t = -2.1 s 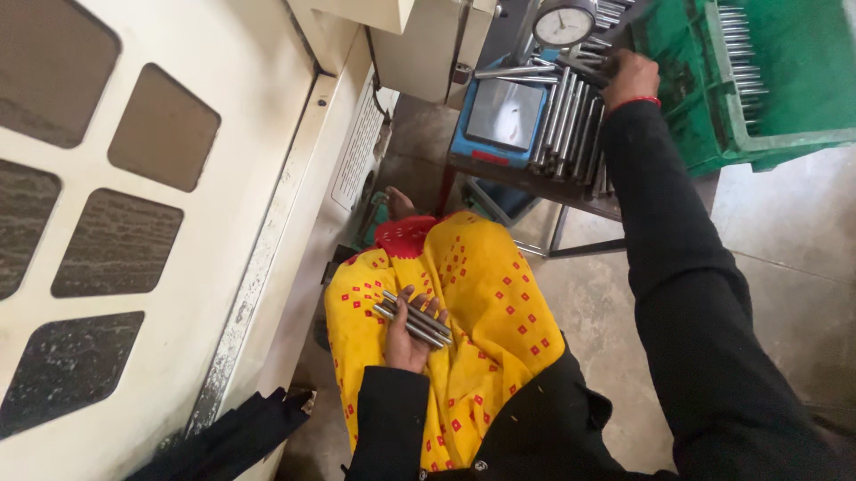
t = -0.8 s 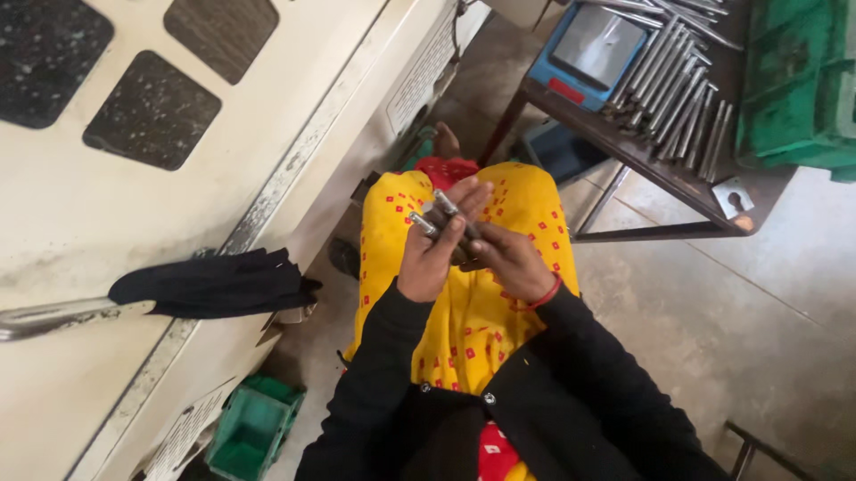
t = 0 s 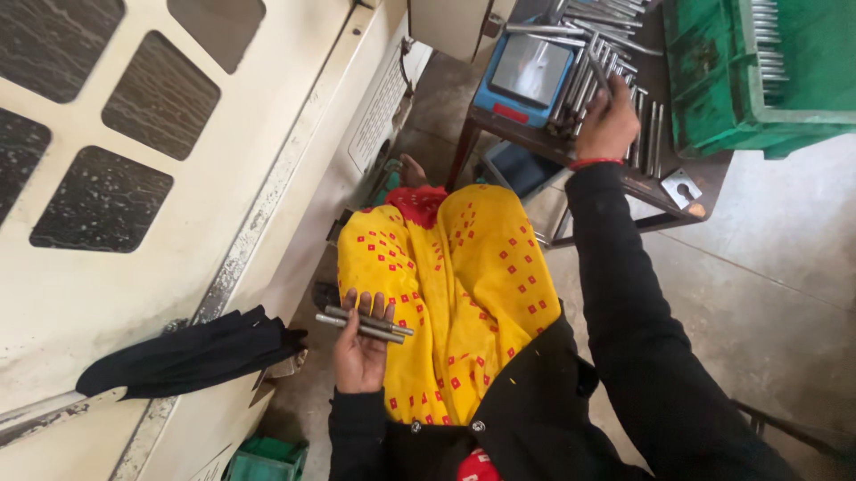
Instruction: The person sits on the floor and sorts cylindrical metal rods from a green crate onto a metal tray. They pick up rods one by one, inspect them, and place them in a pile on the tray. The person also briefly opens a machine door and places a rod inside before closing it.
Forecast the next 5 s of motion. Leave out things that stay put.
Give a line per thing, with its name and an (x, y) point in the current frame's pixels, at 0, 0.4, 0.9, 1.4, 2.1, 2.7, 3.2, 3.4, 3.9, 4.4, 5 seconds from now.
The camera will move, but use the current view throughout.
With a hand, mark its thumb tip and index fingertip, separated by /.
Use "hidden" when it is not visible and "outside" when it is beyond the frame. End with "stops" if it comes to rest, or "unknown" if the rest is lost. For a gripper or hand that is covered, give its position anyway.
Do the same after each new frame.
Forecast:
shiny steel rod: (599, 73) (581, 55) (585, 66) hidden hidden hidden hidden hidden hidden hidden hidden
plain steel rod: (360, 329) (363, 329) (394, 292) (369, 319) (381, 309) (377, 305) (378, 307) (377, 309) (378, 301) (409, 302) (398, 312)
plain steel rod: (369, 321) (372, 321) (404, 288) (380, 314) (390, 302) (385, 299) (386, 300) (386, 302) (389, 291) (420, 288) (411, 298)
left hand: (352, 312)/(354, 295) (355, 311)/(356, 294) (395, 279)/(396, 258) (358, 301)/(366, 284) (369, 293)/(376, 275) (363, 289)/(372, 272) (365, 292)/(373, 273) (364, 294)/(370, 274) (369, 291)/(374, 270) (375, 288)/(389, 274) (385, 303)/(391, 277)
right hand: (605, 90)/(615, 72) (549, 92)/(568, 71) (436, 287)/(422, 282) (538, 93)/(535, 85) (521, 17)/(526, 7) (570, 97)/(552, 81) (577, 94)/(569, 69) (525, 176)/(525, 157) (426, 306)/(417, 291) (448, 318)/(442, 276) (453, 318)/(442, 288)

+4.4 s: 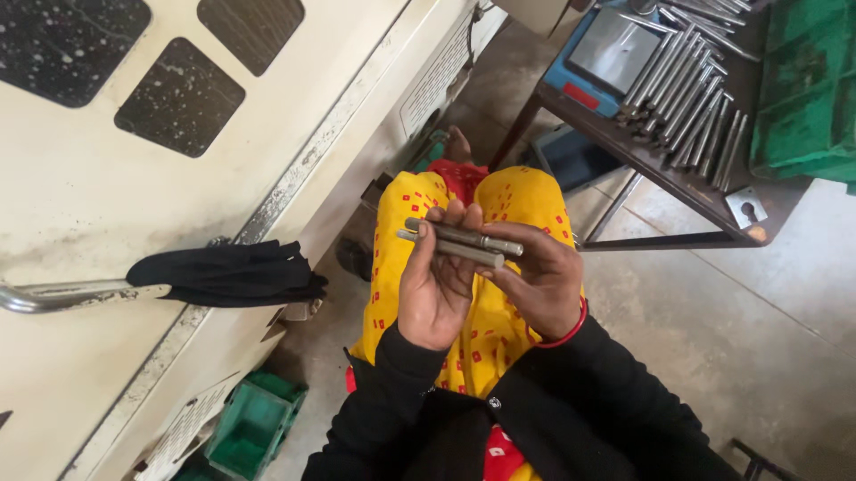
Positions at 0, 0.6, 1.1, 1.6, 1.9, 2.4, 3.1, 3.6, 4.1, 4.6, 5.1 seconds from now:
plain steel rod: (451, 249) (438, 257) (452, 269) (441, 267) (451, 271) (476, 296) (441, 298) (443, 288) (509, 296) (357, 314) (320, 363)
plain steel rod: (464, 237) (453, 246) (466, 254) (453, 256) (457, 257) (487, 282) (489, 316) (455, 282) (519, 288) (369, 305) (330, 354)
left hand: (419, 229)/(436, 218) (427, 246)/(436, 222) (472, 262)/(478, 227) (461, 263)/(470, 227) (471, 272)/(481, 241) (479, 294)/(488, 251) (459, 302)/(470, 275) (458, 283)/(468, 259) (484, 325)/(480, 271) (344, 326)/(317, 306) (196, 478)/(219, 374)
right hand: (486, 271)/(489, 227) (491, 273)/(485, 243) (506, 258)/(487, 247) (502, 266)/(479, 254) (489, 280)/(477, 264) (495, 287)/(476, 254) (487, 304)/(484, 293) (486, 277)/(483, 225) (484, 295)/(462, 287) (348, 312)/(326, 295) (302, 336)/(278, 328)

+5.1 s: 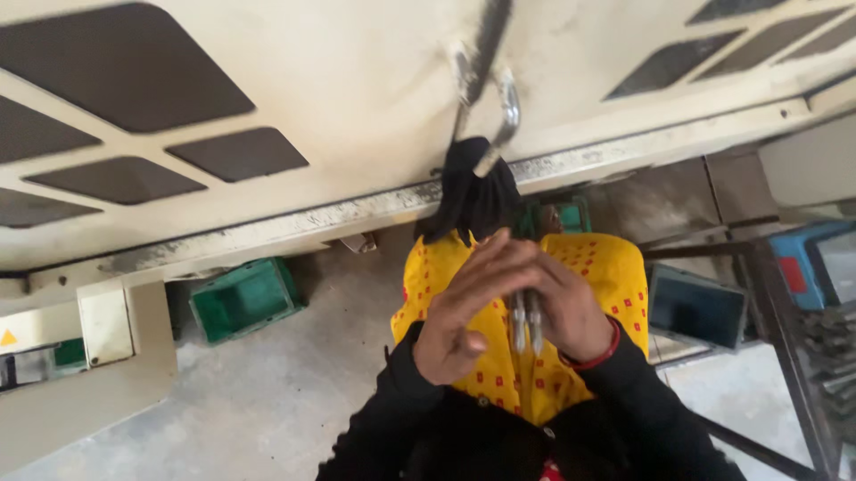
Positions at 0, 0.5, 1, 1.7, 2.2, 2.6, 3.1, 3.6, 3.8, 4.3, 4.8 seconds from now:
cream sliding machine door with wet windows: (695, 67) (695, 67) (695, 67) outside outside outside outside hidden hidden hidden hidden
cream sliding machine door with six dark windows: (214, 114) (214, 114) (214, 114) (137, 86) (79, 71) outside outside outside outside stops
black cloth: (471, 198) (471, 198) (471, 198) (471, 198) (471, 198) (485, 200) (627, 159) (672, 196) stops
plain steel rod: (519, 321) (454, 300) (423, 323) (454, 71) (419, 61) (205, 115) outside outside (135, 160) (39, 21) (257, 222)
plain steel rod: (535, 321) (467, 294) (441, 316) (529, 104) (509, 105) (537, 110) (752, 62) (536, 169) (462, 206) (403, 176) (286, 78)
machined steel rod: hidden hidden hidden hidden hidden hidden outside outside outside outside (241, 197)
left hand: (474, 341)/(521, 277) (458, 318)/(466, 296) (437, 333)/(437, 304) (486, 36)/outside (464, 28)/(462, 19) (241, 67)/(264, 70) outside outside (113, 128)/(107, 115) (58, 0)/(57, 7) (269, 212)/(255, 180)
right hand: (519, 288)/(508, 267) (464, 319)/(455, 295) (449, 353)/(430, 319) (514, 105)/(482, 92) (487, 114)/(475, 138) (519, 112)/(500, 129) (750, 42)/(715, 74) (695, 137)/(733, 127) (453, 204)/(445, 185) (410, 196)/(391, 176) (260, 99)/(233, 76)

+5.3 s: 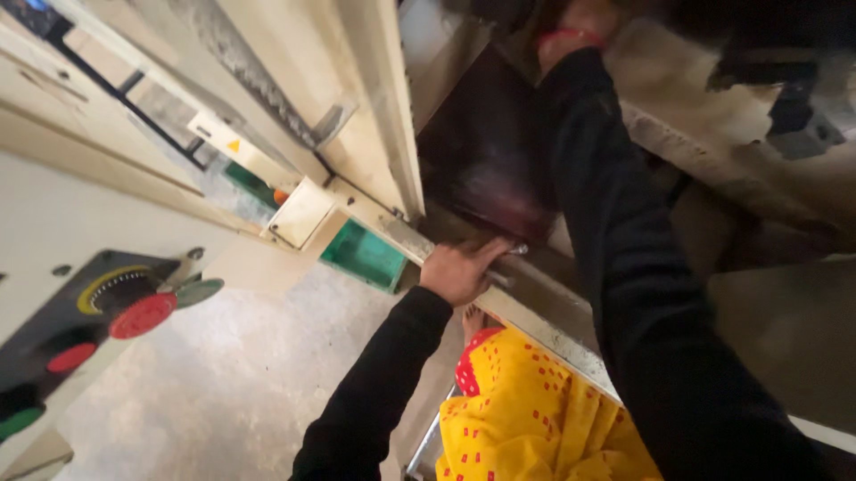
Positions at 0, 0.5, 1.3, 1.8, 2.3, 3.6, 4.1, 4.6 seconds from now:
plain steel rod: (487, 274) (491, 255) (498, 259) (509, 328) outside hidden hidden hidden
machined steel rod: (508, 250) (513, 227) (522, 235) (551, 327) outside outside outside outside
machined steel rod: outside outside outside outside outside (779, 478) outside outside
left hand: (489, 276)/(508, 238) (491, 254)/(510, 219) (498, 263)/(513, 223) (545, 313)/(542, 300) outside (734, 465)/(762, 445) (726, 470)/(753, 447) (709, 476)/(742, 454)

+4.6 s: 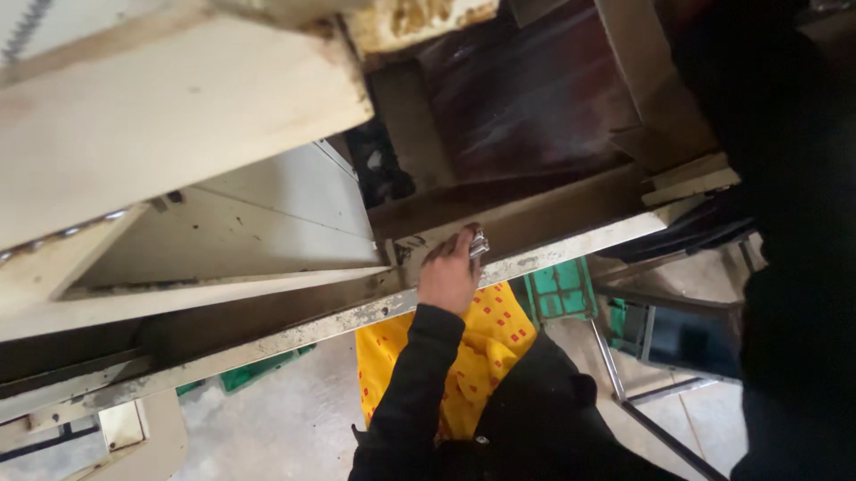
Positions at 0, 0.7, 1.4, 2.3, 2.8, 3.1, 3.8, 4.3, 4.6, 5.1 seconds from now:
cream sliding machine door with wet windows: hidden hidden hidden (822, 133) (555, 217) (482, 221) (449, 186) (447, 169) (443, 152) (450, 141)
black cloth: (689, 234) (689, 234) hidden (668, 230) (495, 268) (473, 305) hidden hidden hidden hidden
machined steel rod: (476, 249) (480, 233) (488, 215) (484, 241) (363, 357) (271, 399) outside outside outside (156, 327)
machined steel rod: (480, 242) (482, 221) (479, 194) (480, 251) (312, 426) outside outside outside outside (40, 467)
left hand: (474, 260)/(470, 228) (479, 247)/(474, 216) (485, 224)/(478, 202) (483, 244)/(479, 221) (368, 361)/(358, 339) outside outside outside outside (176, 335)/(173, 294)
right hand: (608, 38)/(570, 2) outside outside (810, 156)/outside (499, 224)/(508, 218) (433, 259)/(429, 282) (408, 278)/(395, 278) (386, 256)/(372, 268) (386, 247)/(379, 256) (384, 239)/(373, 251)

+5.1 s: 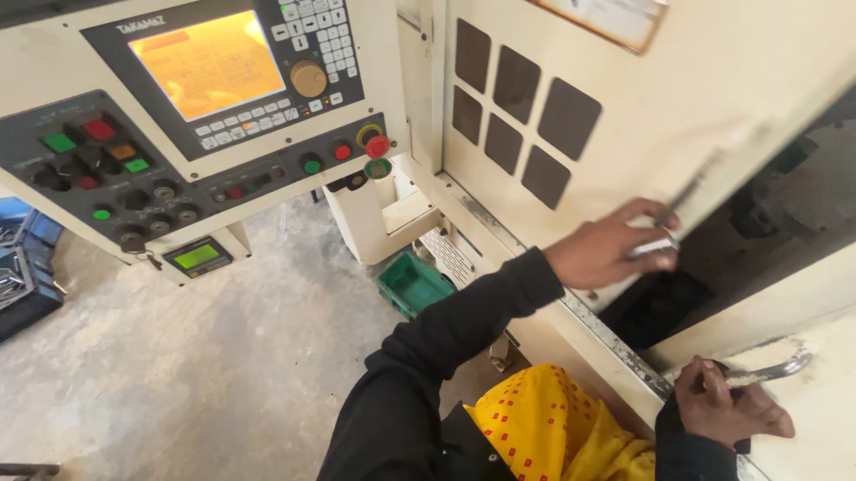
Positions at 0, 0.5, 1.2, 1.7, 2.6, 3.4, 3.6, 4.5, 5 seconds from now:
cream sliding machine door with wet windows: (802, 401) outside outside stops
cream sliding machine door with six dark windows: (588, 127) (664, 225) (681, 292) (681, 292) hidden hidden hidden hidden hidden
machined steel rod: (651, 250) (723, 379) (691, 460) outside outside outside stops
machined steel rod: (655, 243) (734, 375) (690, 469) outside outside outside outside outside outside
left hand: (669, 267)/(676, 251) (744, 401)/(770, 395) (734, 455)/(732, 467) outside outside outside stops
right hand: (704, 375)/(704, 372) (689, 416)/(725, 403) outside/(685, 474) outside outside outside outside outside outside

